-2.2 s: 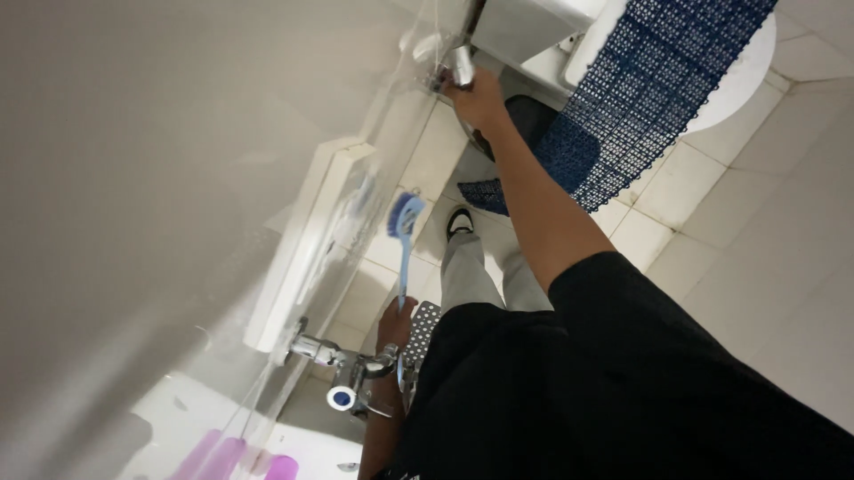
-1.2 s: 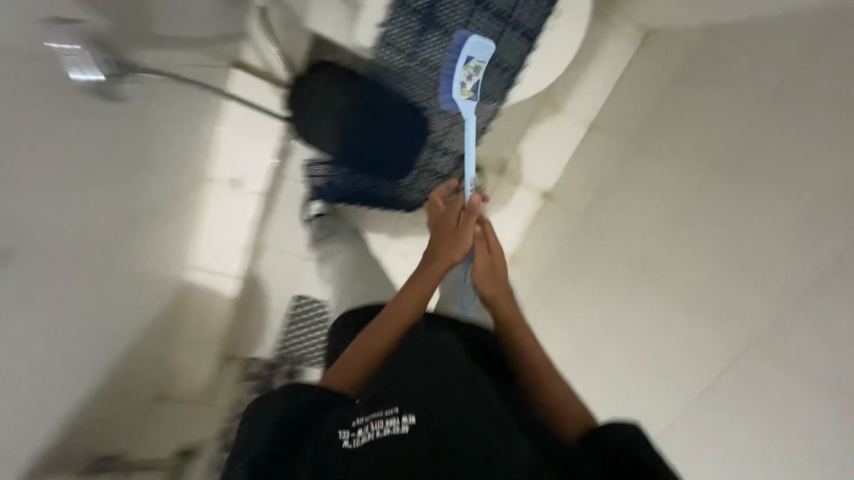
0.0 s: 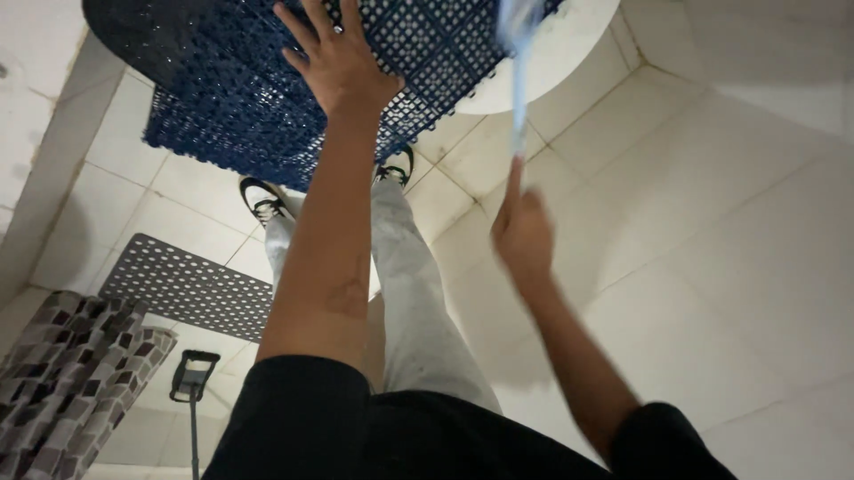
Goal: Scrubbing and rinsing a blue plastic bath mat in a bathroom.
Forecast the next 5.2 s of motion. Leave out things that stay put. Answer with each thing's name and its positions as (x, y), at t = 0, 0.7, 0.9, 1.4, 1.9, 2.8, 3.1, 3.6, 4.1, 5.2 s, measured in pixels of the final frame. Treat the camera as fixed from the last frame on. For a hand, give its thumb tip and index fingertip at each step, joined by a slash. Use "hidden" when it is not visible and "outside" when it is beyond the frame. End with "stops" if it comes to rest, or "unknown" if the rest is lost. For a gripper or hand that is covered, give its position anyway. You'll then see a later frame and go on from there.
light blue long-handled scrub brush: (518, 107) (514, 153) (519, 147) (566, 81) (600, 77) (554, 15) outside (663, 11) (709, 66) (513, 153)
left hand: (396, 78)/outside (440, 60)/outside (438, 60)/outside (444, 58)/outside (442, 62)/outside (441, 62)/outside (444, 63)/outside stops
right hand: (516, 196)/(525, 154) (496, 241)/(515, 200) (496, 228)/(520, 193) (531, 156)/(564, 117) (564, 165)/(593, 127) (536, 93)/(561, 37) outside outside (703, 130)/(718, 94) (511, 240)/(527, 205)

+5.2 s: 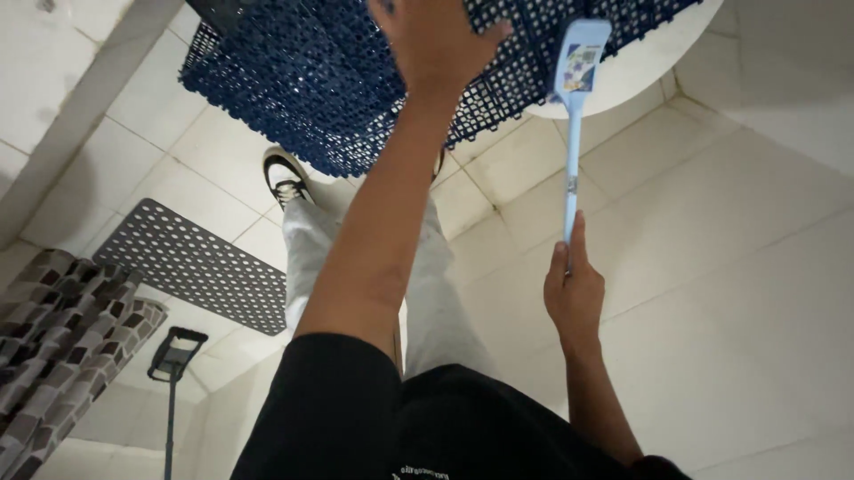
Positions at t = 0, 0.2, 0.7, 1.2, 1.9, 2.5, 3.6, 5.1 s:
blue plastic lattice bath mat: (487, 53) (487, 53) (487, 53) (487, 53) (487, 53) (487, 53) (433, 61) outside
light blue long-handled scrub brush: (574, 157) (571, 112) (546, 131) (525, 68) (552, 38) (540, 115) (563, 73) (557, 104)
right hand: (559, 245)/(580, 212) (559, 195)/(583, 159) (537, 209)/(560, 176) (524, 158)/(550, 112) (550, 143)/(573, 101) (532, 204)/(554, 169) (543, 153)/(572, 122) (550, 202)/(573, 161)

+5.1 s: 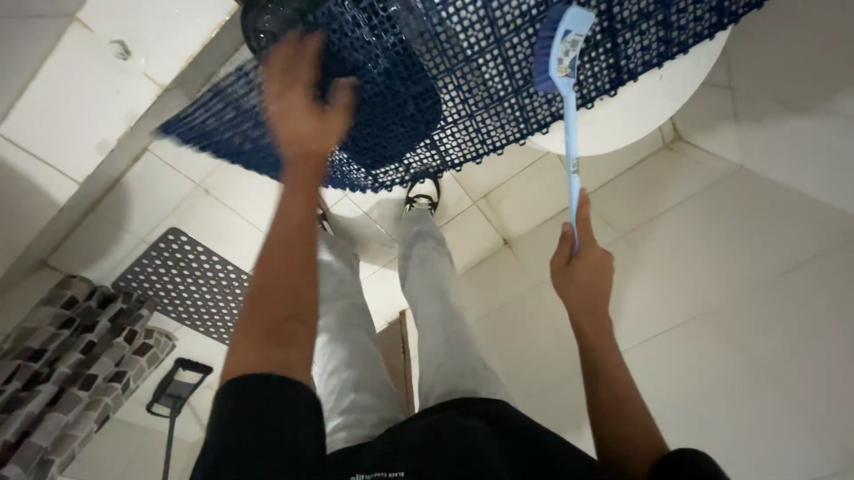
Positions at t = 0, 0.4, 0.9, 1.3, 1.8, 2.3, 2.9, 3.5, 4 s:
light blue long-handled scrub brush: (571, 140) (567, 205) (538, 76) (564, 37) (628, 46) (639, 127) (685, 94) (651, 78) (564, 121)
left hand: (345, 84)/(309, 38) (467, 51)/outside (466, 51)/outside (459, 50)/outside (435, 36)/outside (430, 47)/outside (443, 50)/outside (454, 55)/outside (451, 46)/outside
right hand: (567, 228)/(588, 191) (576, 275)/(589, 239) (558, 167)/(568, 121) (569, 145)/(584, 100) (624, 135)/(648, 90) (644, 208)/(661, 174) (667, 180)/(693, 147) (616, 161)/(645, 129) (557, 204)/(577, 168)

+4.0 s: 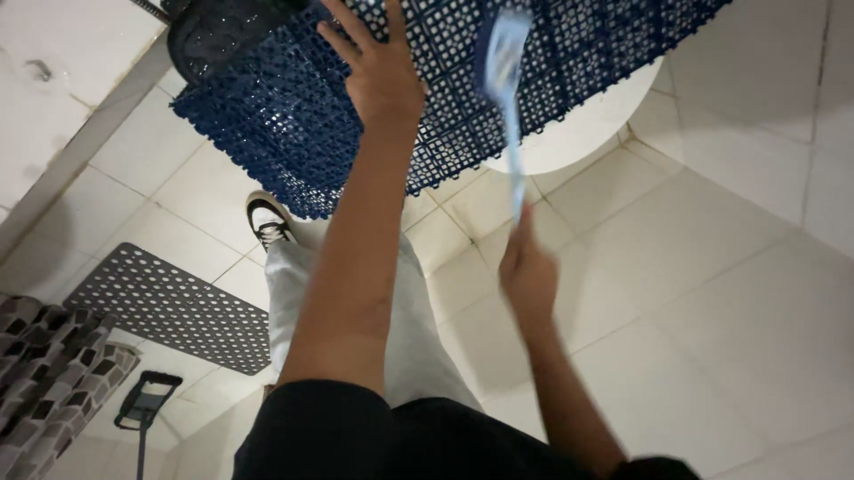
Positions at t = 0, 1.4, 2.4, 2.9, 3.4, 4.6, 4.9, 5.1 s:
blue plastic lattice bath mat: (440, 73) (440, 73) (376, 142) (391, 239) (415, 276) (435, 86) (418, 85) (416, 88)
light blue long-handled scrub brush: (514, 153) (546, 104) (566, 119) (535, 53) (729, 328) (548, 152) (520, 160) (521, 165)
left hand: (401, 72)/outside (336, 71)/(309, 37) (220, 229)/(202, 202) (227, 334)/(246, 325) (241, 422)/(253, 405) (314, 211)/(296, 181) (343, 200)/(297, 169) (349, 199)/(298, 165)
right hand: (509, 232)/(527, 199) (542, 186)/(560, 148) (538, 191)/(535, 192) (455, 67)/(491, 68) (579, 296)/(633, 250) (469, 151)/(470, 148) (437, 166)/(455, 172) (438, 169)/(455, 177)

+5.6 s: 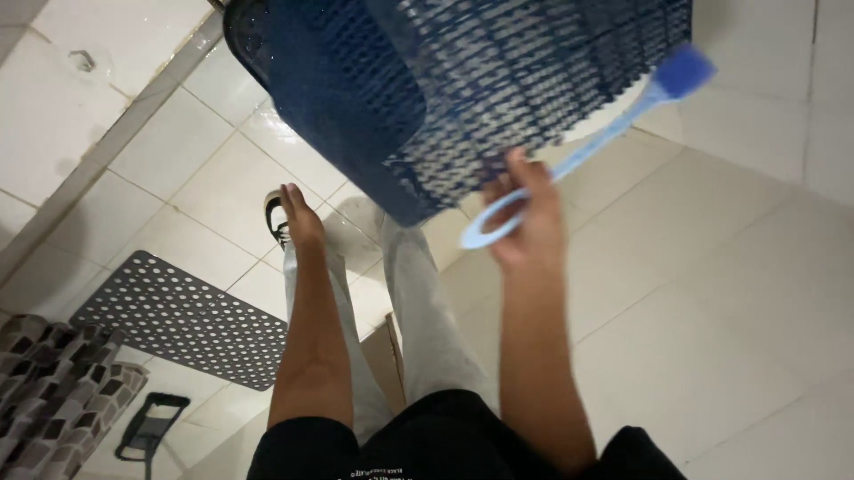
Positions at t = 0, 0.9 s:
blue plastic lattice bath mat: (474, 87) (514, 79)
light blue long-handled scrub brush: (594, 144) (740, 50)
left hand: (290, 183)/(281, 180) (327, 105)/(297, 91)
right hand: (519, 158)/(528, 170) (723, 49)/(717, 49)

